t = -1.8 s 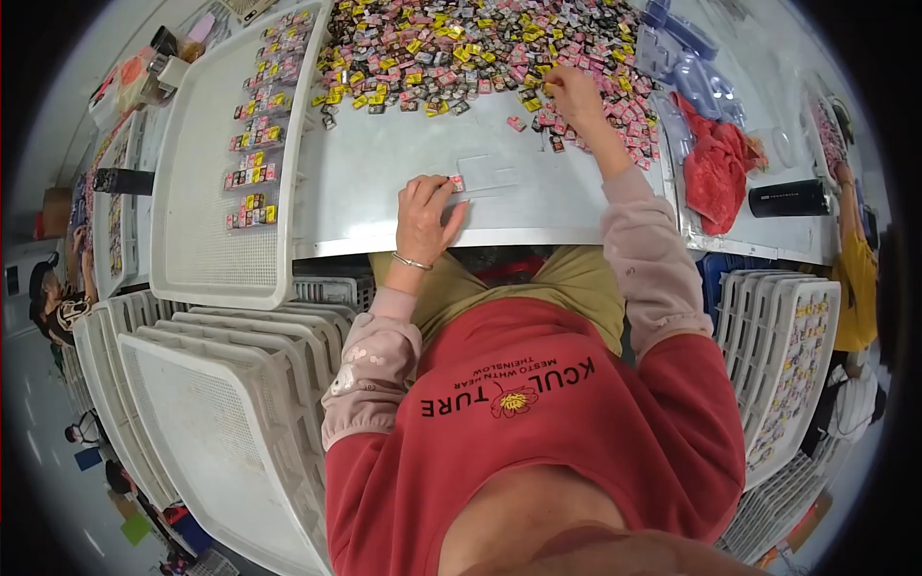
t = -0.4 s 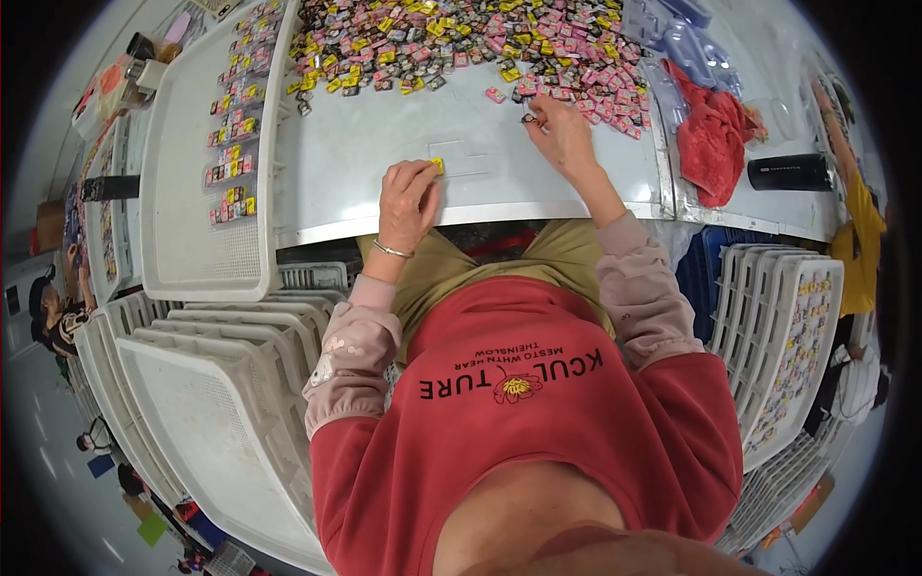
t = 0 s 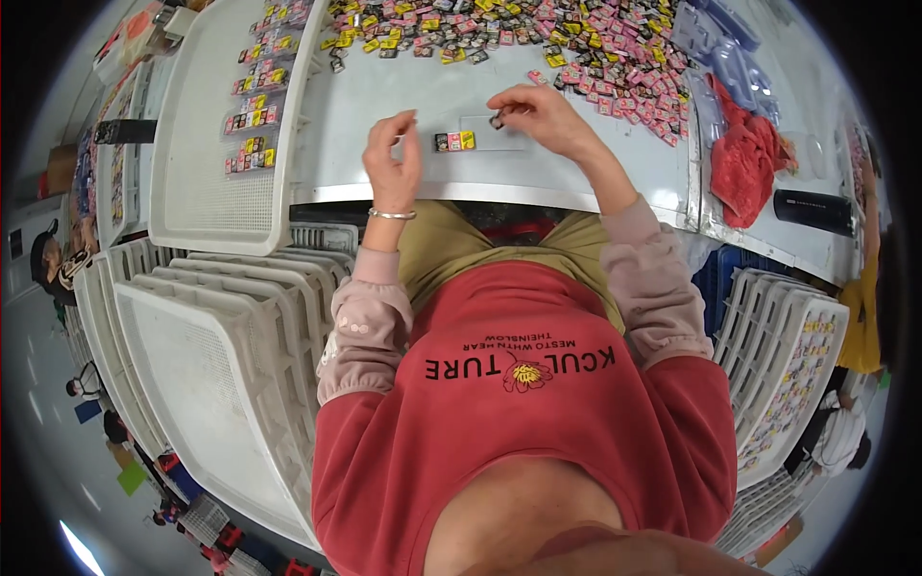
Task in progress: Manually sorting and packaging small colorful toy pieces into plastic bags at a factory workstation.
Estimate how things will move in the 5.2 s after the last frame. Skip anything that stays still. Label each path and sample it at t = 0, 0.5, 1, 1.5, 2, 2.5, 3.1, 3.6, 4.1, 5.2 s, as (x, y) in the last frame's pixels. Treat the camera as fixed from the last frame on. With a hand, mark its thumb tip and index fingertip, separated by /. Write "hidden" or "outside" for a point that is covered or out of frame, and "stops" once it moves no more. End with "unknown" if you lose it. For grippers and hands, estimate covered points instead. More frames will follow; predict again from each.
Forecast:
small brown toy piece: (497, 121) (479, 139) (479, 139) (479, 139) (479, 139) (479, 139) (479, 139) (479, 139) (479, 139) hidden
small pink toy piece: hidden hidden hidden (595, 70) (515, 113) (556, 107) hidden hidden hidden hidden
small pale gray toy piece: hidden hidden hidden hidden hidden hidden outside outside (493, 141) (490, 139)
left hand: (410, 130)/(413, 115) (461, 167)/(470, 149) (462, 169)/(473, 148) (422, 154)/(426, 128) (427, 142)/(434, 132) (449, 149)/(457, 137) (455, 149)/(461, 136) (451, 145)/(453, 131) (479, 170)/(484, 149) (470, 167)/(486, 144)
right hand: (503, 121)/(490, 107) (492, 124)/(485, 116) (512, 118)/(506, 106) (589, 74)/(592, 56) (517, 112)/(510, 100) (560, 96)/(558, 89) outside outside (501, 133)/(499, 128) (545, 84)/(526, 65)

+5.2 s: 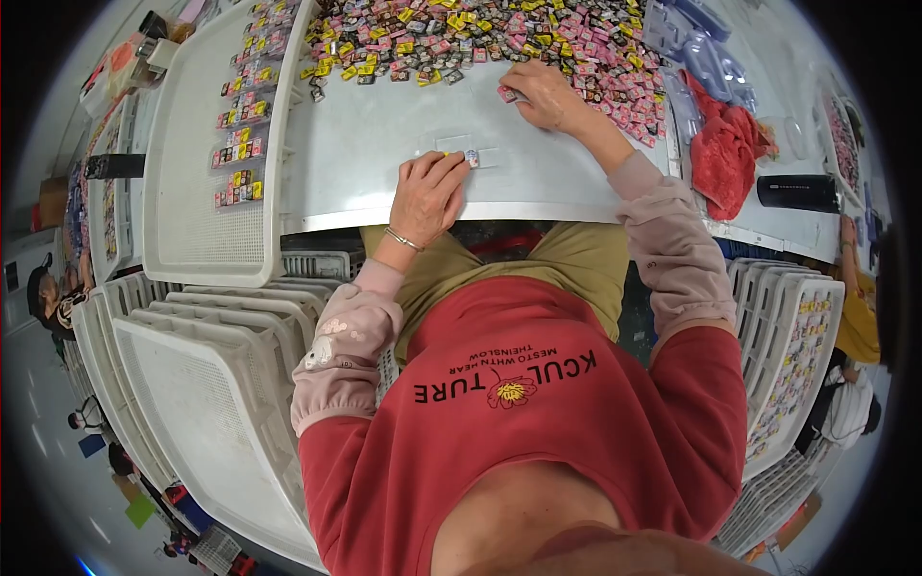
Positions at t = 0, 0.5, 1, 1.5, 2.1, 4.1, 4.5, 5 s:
small pink toy piece: (509, 94) (508, 99) (484, 157) stops
small yellow toy piece: (527, 81) (527, 81) (527, 81) (527, 81) (522, 84) (492, 148) stops
left hand: (455, 188)/(469, 164) (457, 190)/(466, 163) (467, 193)/(476, 166) (465, 192)/(482, 164) (463, 193)/(480, 165) (468, 193)/(478, 154) (468, 187)/(479, 150) (432, 181)/(421, 153)
right hand: (523, 99)/(504, 81) (512, 107)/(512, 92) (495, 170)/(484, 156) (536, 97)/(530, 79) (525, 90)/(515, 83) (517, 164)/(504, 133) (569, 40)/(581, 20) (458, 44)/(455, 28)

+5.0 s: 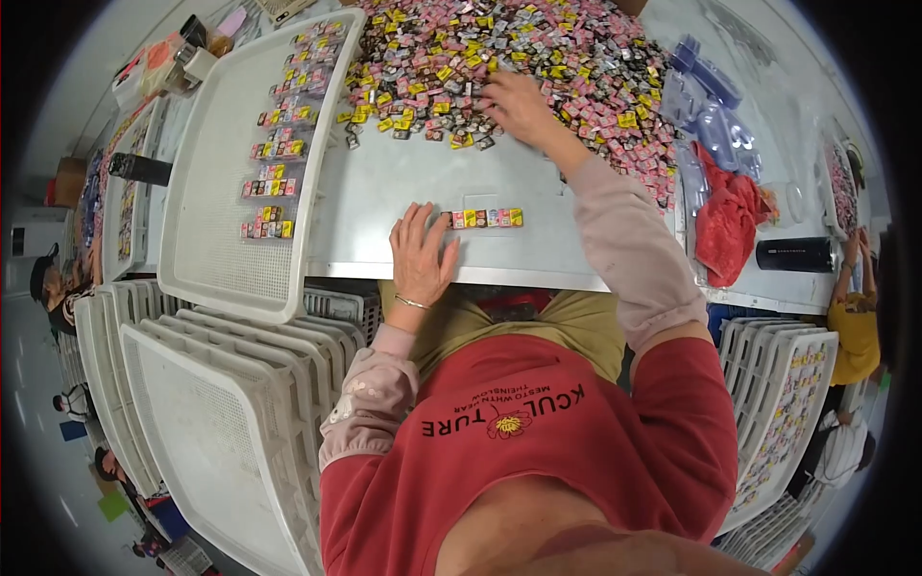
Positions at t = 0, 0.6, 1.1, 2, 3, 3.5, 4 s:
small brown toy piece: hidden (477, 136) (471, 200) (465, 205) stops
small dark toy piece: hidden hidden hidden (516, 128) (494, 183) (480, 202) (477, 205)
left hand: (453, 243)/(445, 216) (418, 233)/(404, 205) (472, 254)/(477, 224) (467, 253)/(474, 227) stops
right hand: (486, 108)/(484, 91) (482, 138)/(479, 130) (473, 190)/(471, 185) (515, 143)/(505, 137) (491, 184)/(492, 177) (483, 195)/(481, 190) (483, 195)/(477, 192)

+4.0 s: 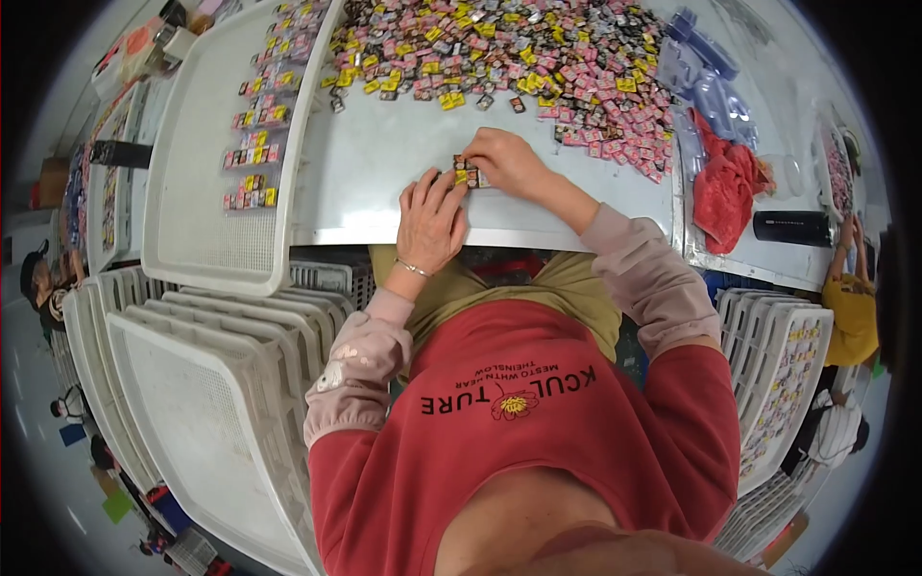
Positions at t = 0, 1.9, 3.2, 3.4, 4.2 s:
clear plastic blister tray: (471, 174) (471, 174) (320, 176) (242, 203) (250, 192)
small yellow toy piece: (461, 177) hidden (311, 175) (233, 200) hidden
small brown toy piece: (473, 179) (473, 179) (321, 176) (242, 199) hidden
small pale gray toy piece: hidden hidden (335, 171) (254, 196) hidden
small pink toy piece: hidden hidden (349, 168) (263, 193) hidden
small yellow toy piece: hidden hidden (358, 170) (268, 198) (268, 194)
right hand: (478, 153)/(471, 150) (492, 174)/(480, 163) (409, 144)/(403, 139) (427, 172)/(420, 171) (532, 149)/(524, 143)

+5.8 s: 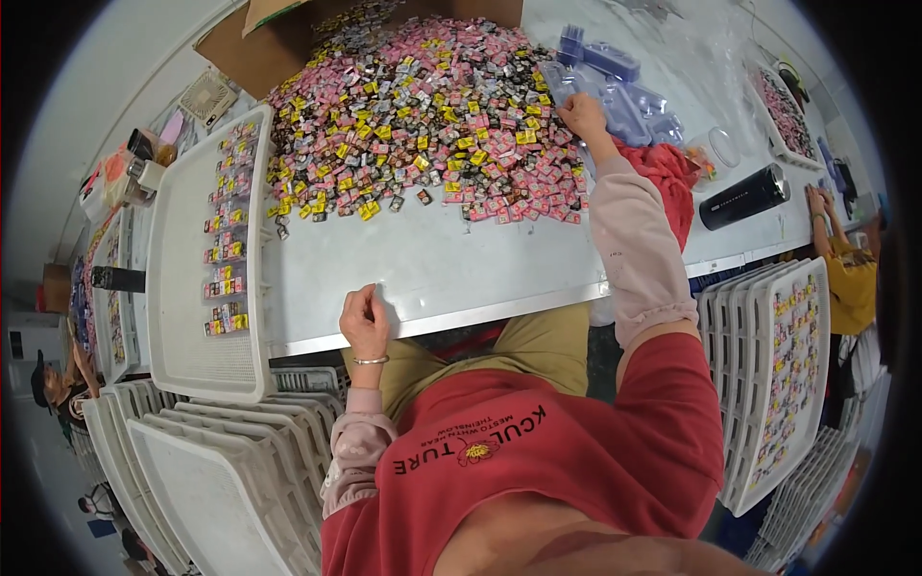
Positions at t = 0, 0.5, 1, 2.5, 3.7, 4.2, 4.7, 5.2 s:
clear plastic blister tray: (559, 88) (556, 87) (445, 158) (390, 279) hidden (398, 276) stops
small yellow toy piece: hidden hidden hidden (366, 243) (374, 291) stops
small brown toy piece: hidden hidden hidden hidden (420, 197) (420, 197) (422, 194) (391, 281)
left hand: (370, 297)/(373, 286) (368, 302)/(370, 291) (371, 299)/(361, 281) (368, 300)/(363, 289) (386, 301)/(380, 291) (383, 307)/(377, 291) (391, 299)/(381, 283) (393, 301)/(388, 288)
right hand: (557, 107)/(566, 104) (562, 106)/(567, 107) (478, 167)/(472, 161) (377, 236)/(372, 227) (384, 276)/(384, 272) (404, 274)/(387, 270) (432, 200)/(422, 189) (405, 280)/(395, 278)

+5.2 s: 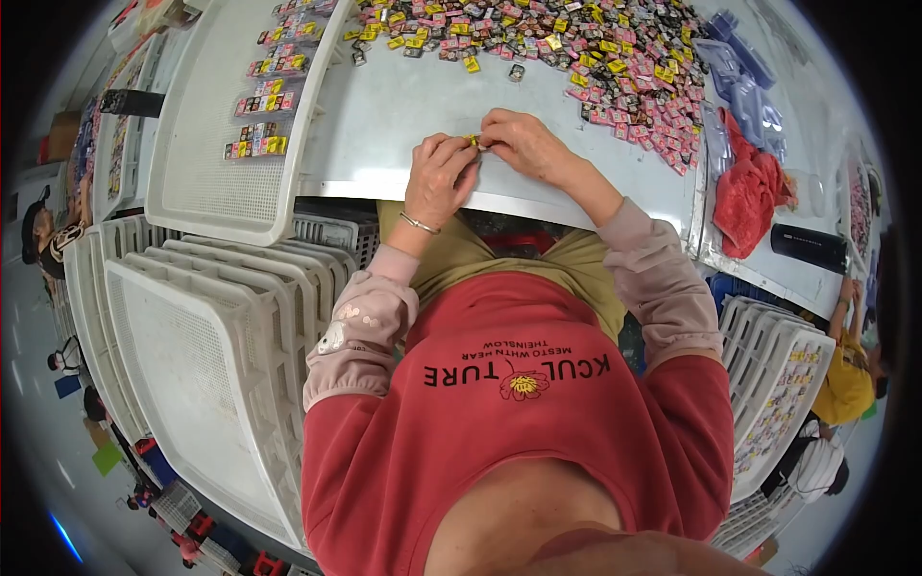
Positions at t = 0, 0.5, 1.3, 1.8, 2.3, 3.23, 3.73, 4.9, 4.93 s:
small black toy piece: (516, 72) (516, 72) (529, 84) (527, 84) (527, 95) (512, 116) (491, 148) hidden hidden
right hand: (495, 149)/(486, 143) (501, 139)/(483, 134) (533, 89)/(522, 65) (524, 94)/(533, 79) (537, 88)/(538, 71) (514, 123)/(511, 102) (495, 150)/(492, 148) (537, 135)/(536, 115) (537, 135)/(534, 116)

